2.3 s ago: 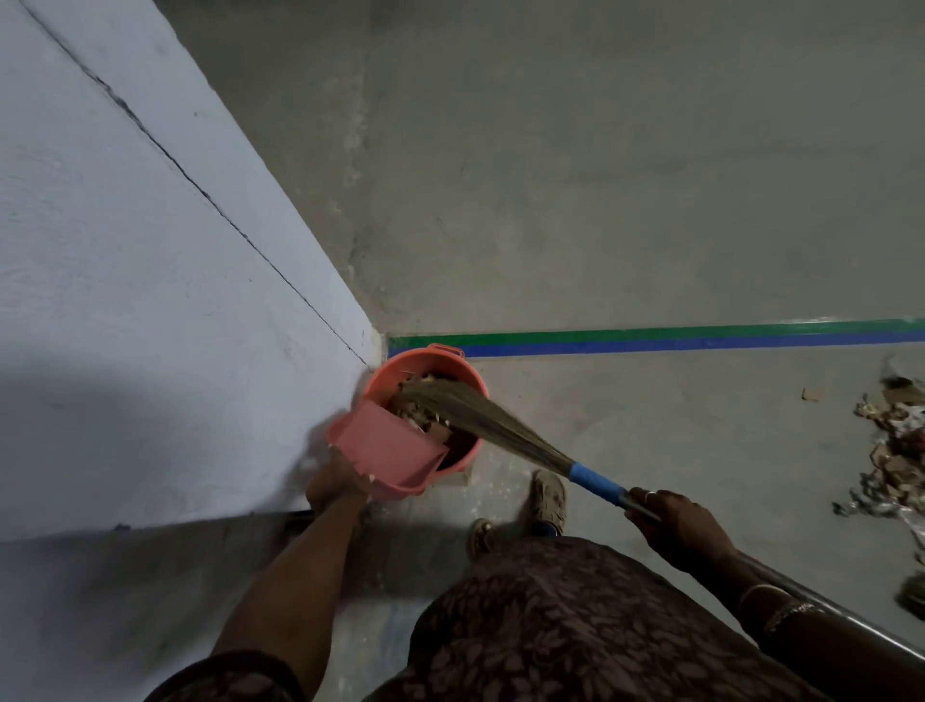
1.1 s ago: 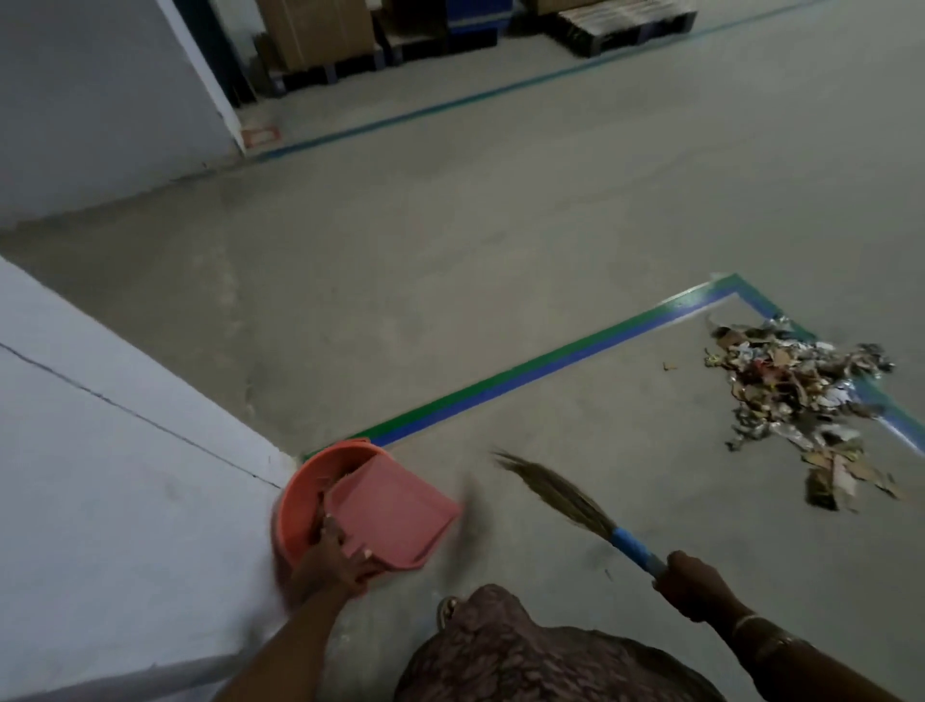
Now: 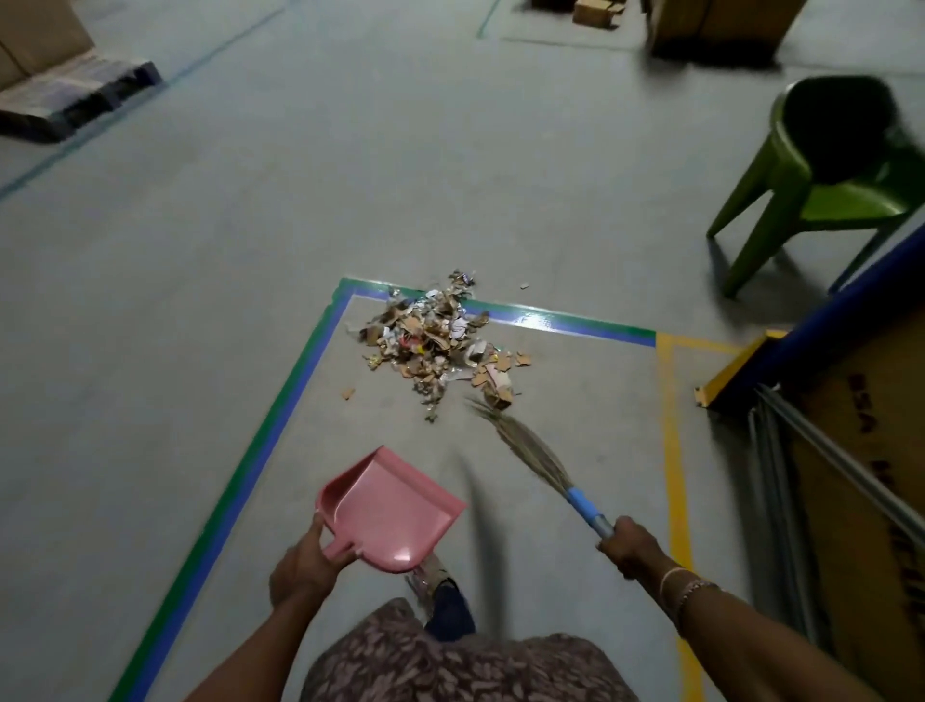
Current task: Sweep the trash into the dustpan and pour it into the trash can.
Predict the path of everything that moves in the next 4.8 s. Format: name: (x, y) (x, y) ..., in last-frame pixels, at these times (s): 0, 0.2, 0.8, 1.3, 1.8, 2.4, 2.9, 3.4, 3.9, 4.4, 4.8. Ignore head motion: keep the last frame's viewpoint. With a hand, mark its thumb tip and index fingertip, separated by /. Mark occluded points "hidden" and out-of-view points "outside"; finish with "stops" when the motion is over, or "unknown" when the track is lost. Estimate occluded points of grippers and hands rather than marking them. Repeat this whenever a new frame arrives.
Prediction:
pink plastic dustpan: (389, 510) (388, 456) (318, 411) (328, 378) (307, 399) (313, 436) (353, 428) (373, 418) (399, 400) (441, 382) (438, 381)
grass broom with blue and metal handle: (584, 505) (580, 441) (438, 372) (409, 338) (389, 375) (418, 375) (478, 381) (476, 407) (500, 363) (563, 387) (517, 370)
pile of cardboard and paper scraps: (428, 340) (428, 340) (428, 340) (428, 340) (428, 340) (398, 301) (404, 300) (419, 309) (431, 317) (431, 317) (442, 306)
left hand: (365, 545)/(316, 515) (370, 483)/(326, 461) (305, 431)/(260, 422) (318, 394)/(273, 394) (294, 418)/(253, 417) (301, 459)/(259, 457) (337, 448)/(301, 441) (359, 431)/(324, 421) (386, 413)/(355, 396) (426, 392)/(397, 375) (427, 393)/(399, 372)
right hand: (603, 549)/(616, 544) (593, 472)/(610, 473) (453, 389)/(460, 388) (421, 351)/(424, 350) (403, 387)/(410, 387) (433, 391)/(437, 395) (485, 401)/(491, 407) (492, 426)/(497, 428) (509, 387)/(514, 380) (561, 406)/(564, 409) (524, 393)/(525, 395)

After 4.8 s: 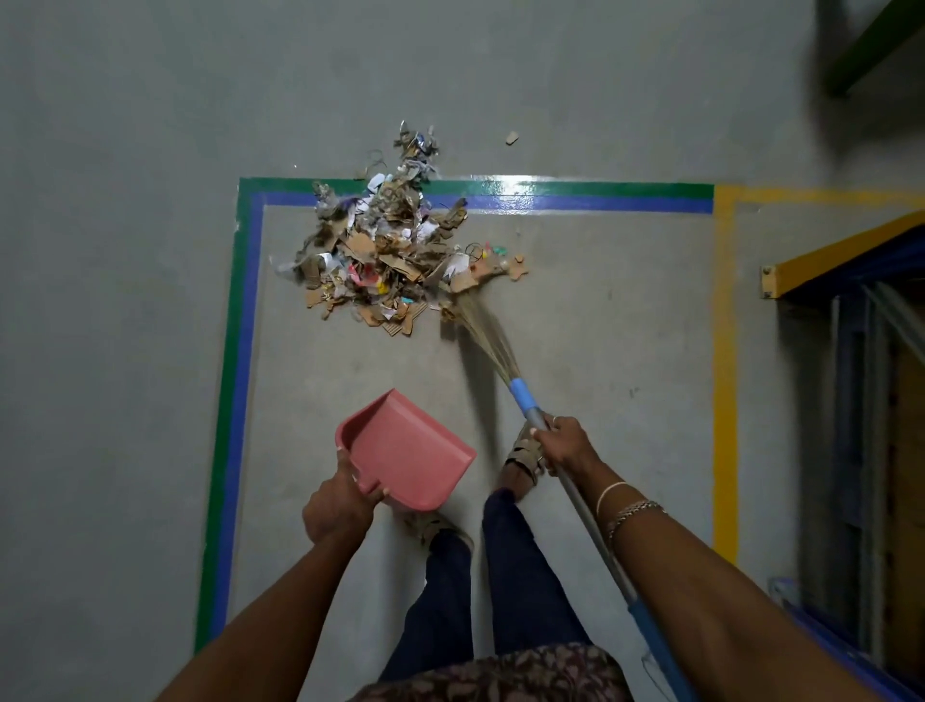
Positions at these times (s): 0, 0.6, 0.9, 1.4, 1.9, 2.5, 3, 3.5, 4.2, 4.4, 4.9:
pink plastic dustpan: (403, 450) (381, 406) (398, 372) (393, 304) (408, 266) (451, 249) (436, 254) (446, 308) (419, 382) (423, 382) (414, 357)
grass broom with blue and metal handle: (522, 394) (606, 346) (541, 312) (585, 241) (600, 138) (584, 109) (495, 71) (566, 140) (570, 215) (579, 202) (539, 208)
pile of cardboard and paper scraps: (387, 253) (384, 244) (381, 237) (383, 232) (383, 232) (393, 218) (386, 237) (388, 234) (380, 243) (382, 242) (388, 253)
left hand: (389, 486)/(340, 452) (363, 435)/(316, 403) (384, 400)/(332, 373) (375, 326)/(334, 297) (397, 281)/(345, 272) (453, 269)/(395, 276) (443, 272)/(389, 291) (449, 328)/(399, 342) (418, 413)/(364, 411) (417, 409)/(369, 404) (413, 375)/(378, 376)
right hand: (536, 437)/(538, 437) (609, 385)/(613, 386) (556, 344)/(558, 345) (600, 271)/(611, 266) (611, 160)/(611, 169) (609, 137)/(611, 129) (522, 85)/(522, 85) (599, 162)/(593, 146) (610, 248)/(618, 241) (620, 244)/(625, 227) (549, 227)/(561, 224)

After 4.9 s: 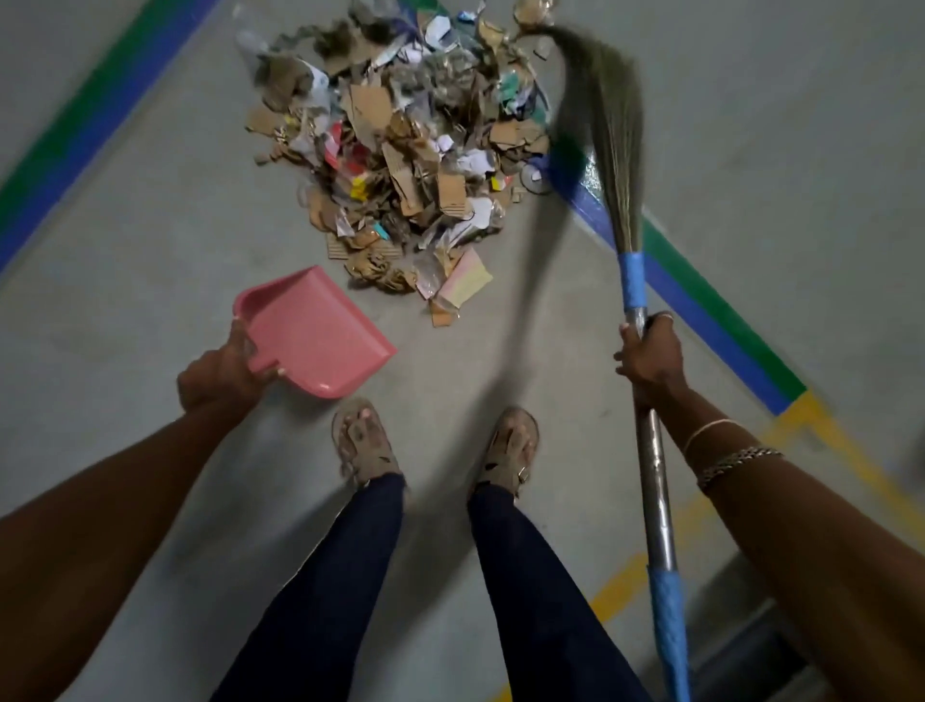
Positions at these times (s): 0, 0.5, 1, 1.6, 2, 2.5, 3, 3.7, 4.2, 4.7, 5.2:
pink plastic dustpan: (311, 333) (331, 306) (380, 289) (369, 308) (327, 305) (152, 335) outside outside outside outside outside
grass broom with blue and metal handle: (633, 282) (582, 332) (553, 378) (581, 395) (603, 403) (611, 416) (482, 491) outside outside outside outside
pile of cardboard and paper scraps: (405, 148) (393, 149) (387, 149) (375, 141) (373, 131) stops
small bunch of cardboard and white paper scraps: (419, 243) (419, 243) (385, 267) (368, 281) (325, 279) (208, 286) outside outside outside outside outside
left hand: (285, 362)/(237, 322) (300, 335)/(255, 297) (349, 311)/(309, 271) (334, 340)/(297, 334) (290, 365)/(260, 376) (140, 424)/(107, 475) outside outside outside outside outside
right hand: (622, 320)/(639, 329) (592, 382)/(600, 350) (587, 418)/(577, 380) (620, 435)/(610, 402) (653, 454)/(639, 412) (687, 483)/(656, 427) (663, 551)/(556, 468) outside outside outside outside

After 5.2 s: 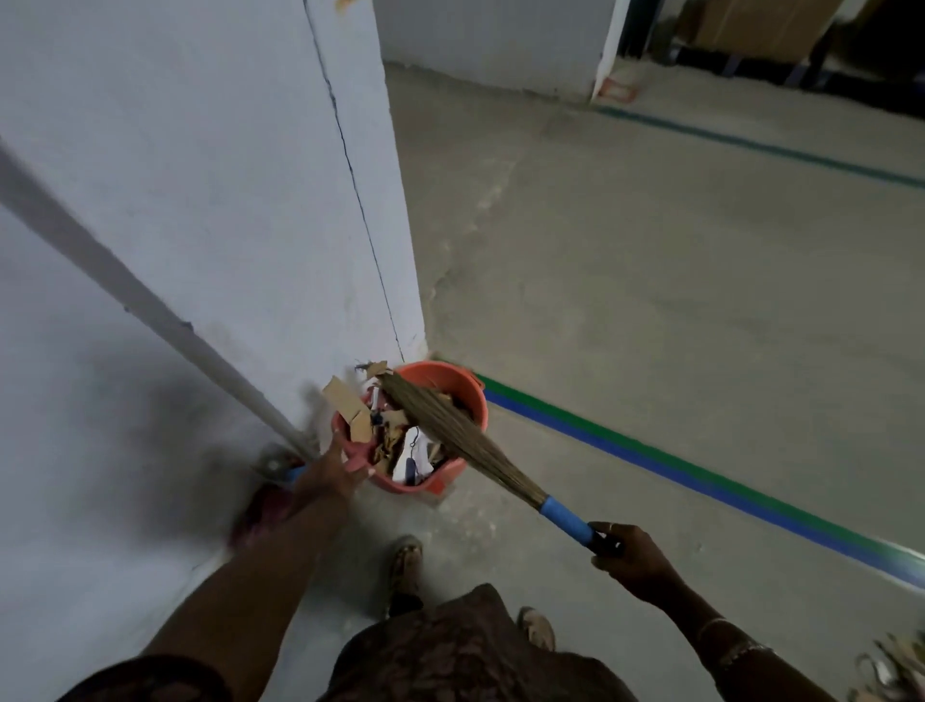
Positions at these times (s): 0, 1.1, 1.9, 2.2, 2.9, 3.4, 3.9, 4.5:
pink plastic dustpan: (393, 441) (385, 395) (385, 388) (386, 400) (613, 538) outside outside outside
grass broom with blue and metal handle: (568, 522) (477, 501) (482, 518) (522, 534) outside outside outside outside
small bunch of cardboard and white paper scraps: (392, 430) (421, 425) (436, 419) stops
left hand: (371, 459)/(340, 430) (358, 397)/(341, 393) (362, 395)/(349, 384) (364, 405)/(348, 386) (571, 534)/(567, 475) outside/(831, 623) outside outside
right hand: (601, 568)/(585, 535) (480, 538)/(486, 516) (496, 552)/(497, 534) (530, 569)/(533, 558) outside outside outside outside

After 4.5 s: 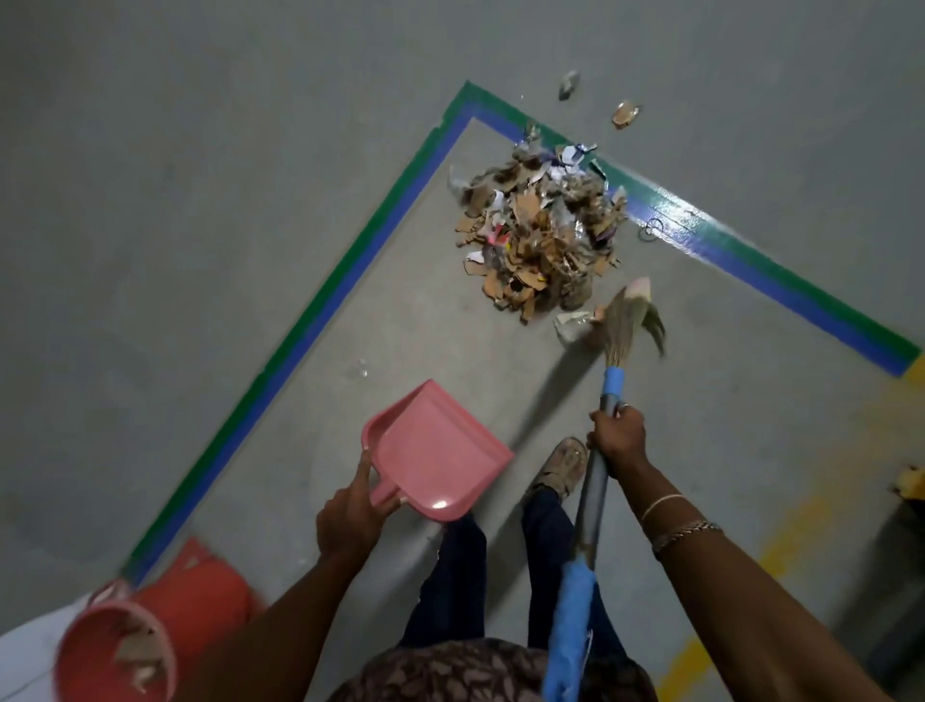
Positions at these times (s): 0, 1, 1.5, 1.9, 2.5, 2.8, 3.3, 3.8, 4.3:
pink plastic dustpan: (434, 452) (271, 493) (320, 462) (382, 434) (479, 367) (490, 336) (437, 316) (435, 283) (495, 305)
grass broom with blue and metal handle: (614, 384) (376, 430) (463, 376) (499, 410) (655, 404) (701, 423) (579, 356) (642, 336) (680, 303)
left hand: (403, 494)/(360, 450) (258, 539)/(211, 515) (300, 504)/(263, 475) (362, 470)/(324, 436) (452, 398)/(416, 352) (466, 360)/(430, 314) (409, 330)/(387, 292) (409, 293)/(392, 249) (477, 319)/(455, 289)
right hand: (593, 418)/(601, 422) (392, 458)/(396, 444) (468, 426)/(480, 418) (524, 454)/(524, 430) (665, 478)/(677, 461) (687, 468)/(699, 467) (556, 397)/(566, 400) (626, 373)/(633, 380) (672, 327)/(686, 332)

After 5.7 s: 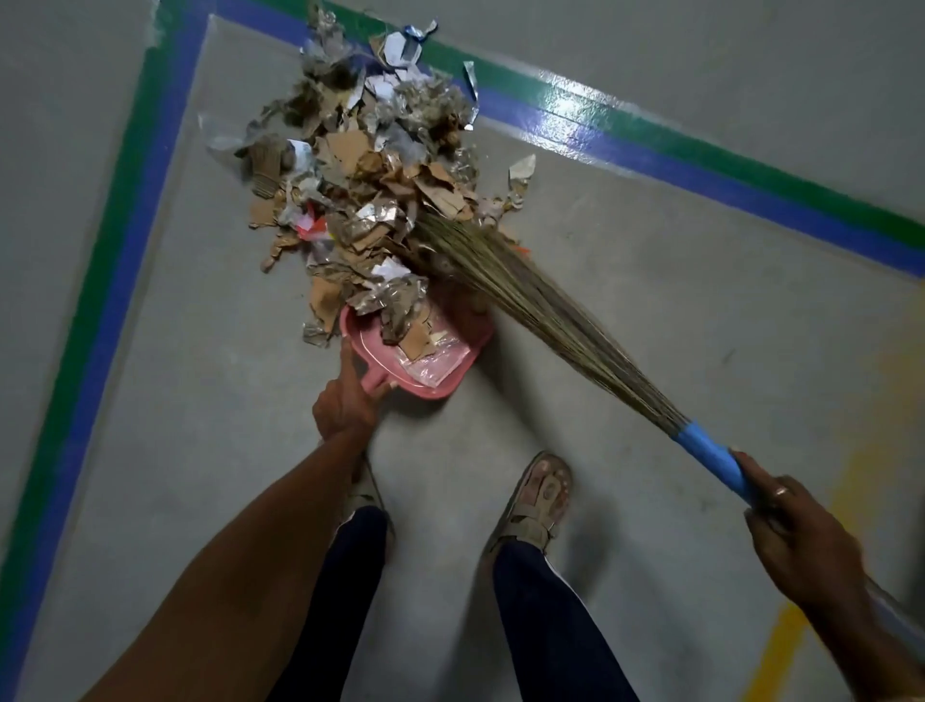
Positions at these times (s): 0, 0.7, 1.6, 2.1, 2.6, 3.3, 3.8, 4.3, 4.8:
pink plastic dustpan: (416, 336) (413, 332) (421, 327) (418, 327) (413, 332) (352, 350) outside hidden hidden
grass broom with blue and metal handle: (713, 457) (719, 288) (754, 397) (755, 316) (682, 383) (823, 448) hidden hidden hidden
pile of cardboard and paper scraps: (376, 188) (381, 181) (387, 193) (376, 204) (364, 211) (346, 252) (81, 240) outside outside
left hand: (395, 374)/(339, 337) (385, 373)/(337, 329) (398, 365)/(344, 325) (393, 367)/(342, 325) (393, 365)/(338, 321) (322, 408)/(221, 344) outside unknown
right hand: (756, 522)/(742, 450) (747, 344)/(750, 293) (810, 438)/(772, 403) (808, 368)/(787, 308) (749, 417)/(708, 371) outside/(889, 440) unknown

